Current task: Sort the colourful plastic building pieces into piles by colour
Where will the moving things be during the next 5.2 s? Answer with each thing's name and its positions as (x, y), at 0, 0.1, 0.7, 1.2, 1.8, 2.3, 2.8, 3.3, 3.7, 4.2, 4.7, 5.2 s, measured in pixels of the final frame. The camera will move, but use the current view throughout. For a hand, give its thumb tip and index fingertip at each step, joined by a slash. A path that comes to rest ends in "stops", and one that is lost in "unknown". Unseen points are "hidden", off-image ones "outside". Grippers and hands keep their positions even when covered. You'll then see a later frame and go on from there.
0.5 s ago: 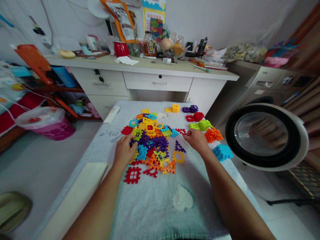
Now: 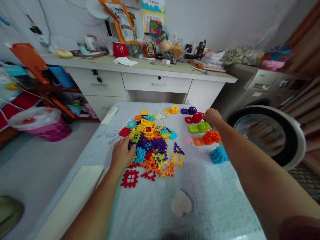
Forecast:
purple square piece: (159, 145) (159, 145) (159, 145) (159, 145) (159, 145) (162, 145) (167, 146) (170, 143) (173, 132) (195, 104) (192, 106) (191, 108)
right hand: (202, 116)/(206, 116) (201, 116)/(205, 116) (200, 112)/(200, 112) (164, 150)/(164, 141) (172, 144)/(169, 142) (169, 149)/(162, 140) (170, 152)/(163, 142) (174, 149)/(168, 141) (175, 138)/(172, 131) (196, 109)/(196, 103) (195, 111)/(193, 106) (194, 108)/(194, 104)

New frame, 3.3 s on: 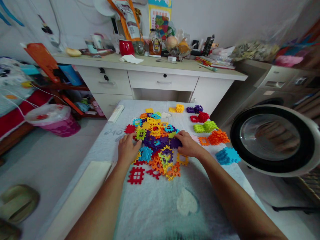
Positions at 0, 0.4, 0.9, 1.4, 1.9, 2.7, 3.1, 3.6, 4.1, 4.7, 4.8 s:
purple square piece: (175, 142) (180, 131) (202, 103) (198, 105) stops
solid purple square piece: hidden hidden hidden hidden hidden (164, 141) (164, 141) (166, 141) (166, 140) (172, 134) (172, 133)
right hand: (179, 148)/(173, 140) (181, 137)/(177, 129) (203, 108)/(202, 102) (201, 109)/(199, 105) (200, 107)/(200, 102) (170, 141)/(160, 137) (169, 143)/(161, 136) (168, 147)/(163, 137) (169, 147)/(163, 136) (173, 139)/(171, 130) (172, 139)/(171, 130)

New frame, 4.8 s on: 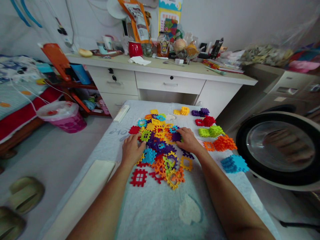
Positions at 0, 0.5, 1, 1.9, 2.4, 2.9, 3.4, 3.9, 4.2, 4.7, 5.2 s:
solid purple square piece: (177, 137) (182, 131) (206, 106) (204, 110) (204, 110) (204, 110) (204, 110) (204, 110) (204, 110) hidden hidden
purple cut-out square piece: hidden hidden hidden hidden hidden hidden hidden (173, 139) (176, 137) (205, 107) (204, 109)
right hand: (177, 142)/(175, 133) (183, 135)/(180, 126) (205, 110)/(205, 104) (202, 107)/(201, 103) (180, 131)/(178, 125) (180, 135)/(178, 132) (177, 138)/(176, 136) (173, 146)/(172, 139) (177, 144)/(174, 137) (205, 112)/(203, 106) (209, 111)/(205, 106)

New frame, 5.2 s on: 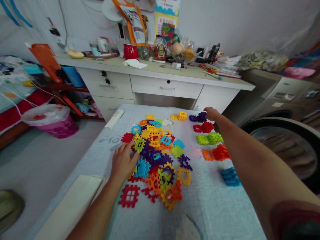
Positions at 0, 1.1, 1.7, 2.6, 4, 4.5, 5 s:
yellow toothed piece: hidden (148, 132) (172, 125) (182, 114) (183, 115) hidden hidden
yellow square frame piece: hidden hidden hidden hidden (175, 129) (175, 119) (174, 116)
right hand: (207, 117)/(203, 111) (148, 137)/(148, 129) (172, 128)/(172, 123) (184, 117)/(181, 111) (175, 133)/(173, 125) (175, 124)/(175, 116) (175, 119)/(174, 114)

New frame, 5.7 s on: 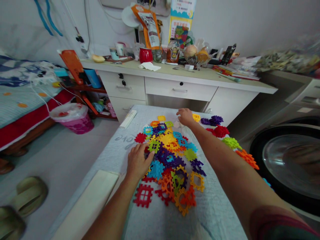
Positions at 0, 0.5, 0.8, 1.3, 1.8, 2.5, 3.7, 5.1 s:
solid yellow square piece: (162, 118) (160, 119) (171, 116) (179, 128) (181, 128) (195, 116) stops
right hand: (179, 117)/(176, 116) (164, 122)/(161, 122) (174, 117)/(171, 114) (184, 128)/(179, 121) (183, 133)/(178, 125) (197, 118)/(195, 112) (172, 131)/(170, 130) (179, 141)/(173, 138)

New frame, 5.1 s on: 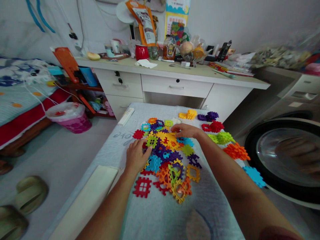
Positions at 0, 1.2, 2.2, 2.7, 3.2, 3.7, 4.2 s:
yellow square piece: (173, 134) (181, 115) stops
lime green square piece: (169, 123) (169, 123) (175, 124) (174, 129) (206, 128) (212, 139) hidden
right hand: (176, 137)/(171, 134) (183, 114)/(180, 112) (179, 126)/(176, 123) (173, 133)/(174, 128) (206, 132)/(200, 122) (216, 140)/(207, 134) (199, 142)/(194, 133)

